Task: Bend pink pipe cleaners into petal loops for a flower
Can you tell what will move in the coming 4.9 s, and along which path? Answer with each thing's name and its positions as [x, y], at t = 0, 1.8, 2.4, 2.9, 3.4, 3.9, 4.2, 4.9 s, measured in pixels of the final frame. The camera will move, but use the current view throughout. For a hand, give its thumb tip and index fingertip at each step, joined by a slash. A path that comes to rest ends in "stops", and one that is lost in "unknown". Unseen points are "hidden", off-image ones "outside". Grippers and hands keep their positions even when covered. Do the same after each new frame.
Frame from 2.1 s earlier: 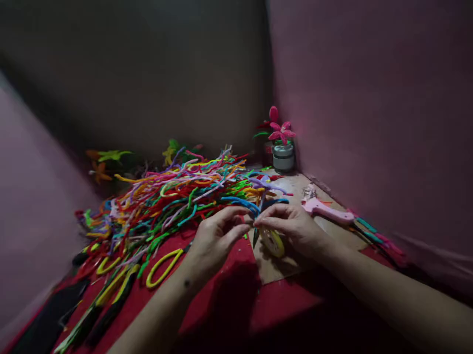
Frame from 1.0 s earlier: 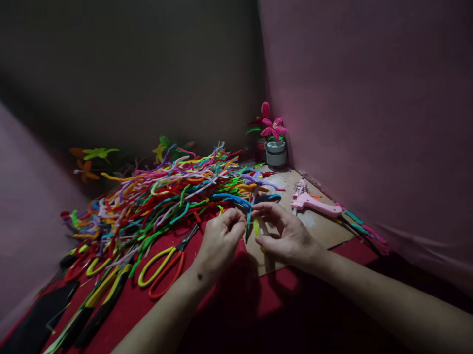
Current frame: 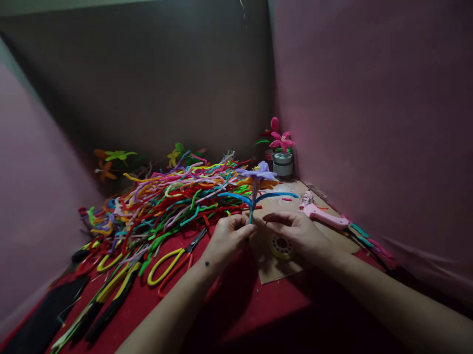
pipe cleaner bouquet with purple and orange flowers and blue leaves: [253, 194] [239, 204] [242, 205] [233, 197] [230, 199] [230, 200] [237, 192] [232, 194]
left hand: [258, 226]/[251, 234] [232, 211]/[231, 219] [229, 208]/[231, 215] [228, 204]/[230, 209] [244, 213]/[238, 210] [240, 217]/[236, 215] [235, 212]/[232, 211] [229, 203]/[227, 214]
right hand: [267, 226]/[262, 224] [237, 230]/[236, 229] [237, 224]/[234, 227] [237, 224]/[236, 231] [236, 225]/[244, 236] [234, 224]/[243, 238] [239, 221]/[241, 230] [238, 229]/[241, 227]

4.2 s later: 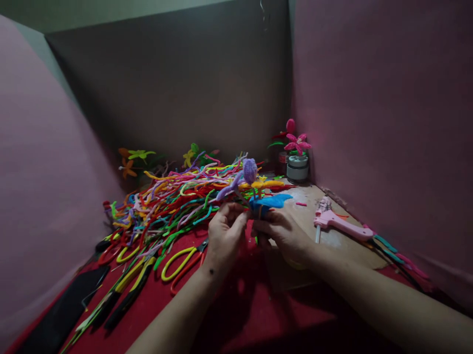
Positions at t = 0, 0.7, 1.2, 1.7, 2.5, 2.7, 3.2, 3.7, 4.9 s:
pipe cleaner bouquet with purple and orange flowers and blue leaves: [252, 193] [247, 195] [247, 196] [245, 196] [242, 186] [245, 184] [251, 185] [242, 186] [238, 184]
left hand: [250, 213]/[246, 212] [244, 204]/[241, 215] [245, 209]/[245, 214] [246, 209]/[246, 220] [258, 221]/[258, 226] [255, 219]/[255, 226] [259, 223]/[259, 232] [253, 218]/[254, 223] [253, 215]/[252, 220]
right hand: [254, 223]/[255, 232] [252, 231]/[255, 229] [253, 231]/[255, 233] [254, 229]/[257, 233] [261, 213]/[266, 227] [275, 203]/[266, 200] [267, 198]/[261, 198] [257, 209]/[254, 210] [254, 208]/[249, 205]

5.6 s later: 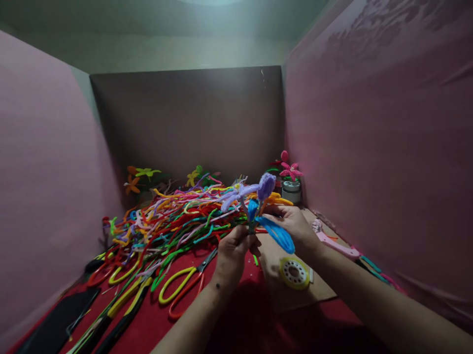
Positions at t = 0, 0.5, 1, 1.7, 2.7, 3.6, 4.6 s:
pipe cleaner bouquet with purple and orange flowers and blue leaves: [258, 205] [252, 200] [255, 207] [253, 210] [240, 211] [248, 203] [251, 202]
right hand: [261, 214]/[257, 216] [264, 217]/[259, 210] [257, 226]/[258, 217] [250, 228]/[250, 218] [245, 231]/[243, 233] [253, 228]/[252, 234] [251, 229]/[253, 241]

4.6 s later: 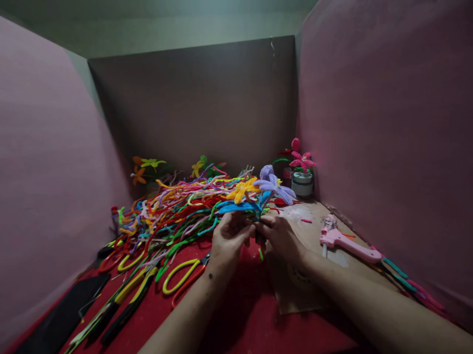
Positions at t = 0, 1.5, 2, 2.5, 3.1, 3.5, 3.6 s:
pipe cleaner bouquet with purple and orange flowers and blue leaves: [256, 195] [253, 197] [250, 200] [247, 200] [259, 205] [256, 202] [263, 199]
left hand: [256, 227]/[248, 219] [258, 215]/[253, 225] [258, 219]/[252, 226] [256, 217]/[253, 229] [255, 223]/[249, 235] [277, 274]/[271, 278] [258, 222]/[258, 223]
right hand: [256, 224]/[258, 236] [253, 226]/[250, 231] [249, 230]/[254, 235] [251, 229]/[255, 234] [258, 225]/[252, 229] [258, 222]/[259, 230] [258, 222]/[258, 230]

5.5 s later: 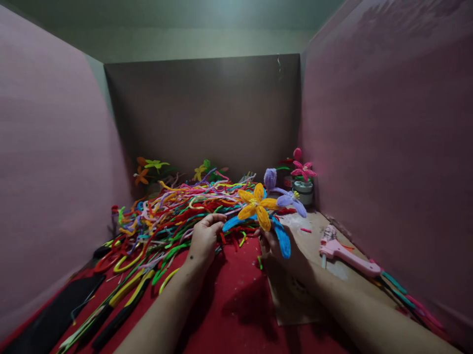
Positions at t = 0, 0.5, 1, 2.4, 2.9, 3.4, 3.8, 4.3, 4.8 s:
pipe cleaner bouquet with purple and orange flowers and blue leaves: [265, 206] [263, 207] [260, 204] [270, 198] stops
left hand: [227, 225]/[226, 220] [235, 223]/[230, 219] [233, 225]/[228, 218] [240, 232]/[235, 220] [235, 240]/[235, 219] [236, 236]/[233, 219] [233, 237]/[231, 218] [232, 241]/[232, 219] [235, 232]/[232, 218]

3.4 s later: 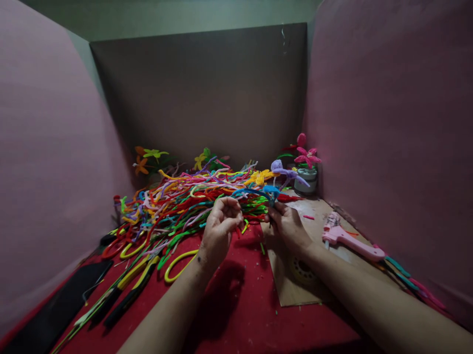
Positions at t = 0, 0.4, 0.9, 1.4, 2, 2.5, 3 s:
left hand: [238, 222]/[235, 205] [235, 224]/[233, 205] [234, 228]/[233, 206] [237, 219]/[234, 205] [239, 217]/[234, 205] [248, 217]/[243, 210] [247, 219]/[245, 218]

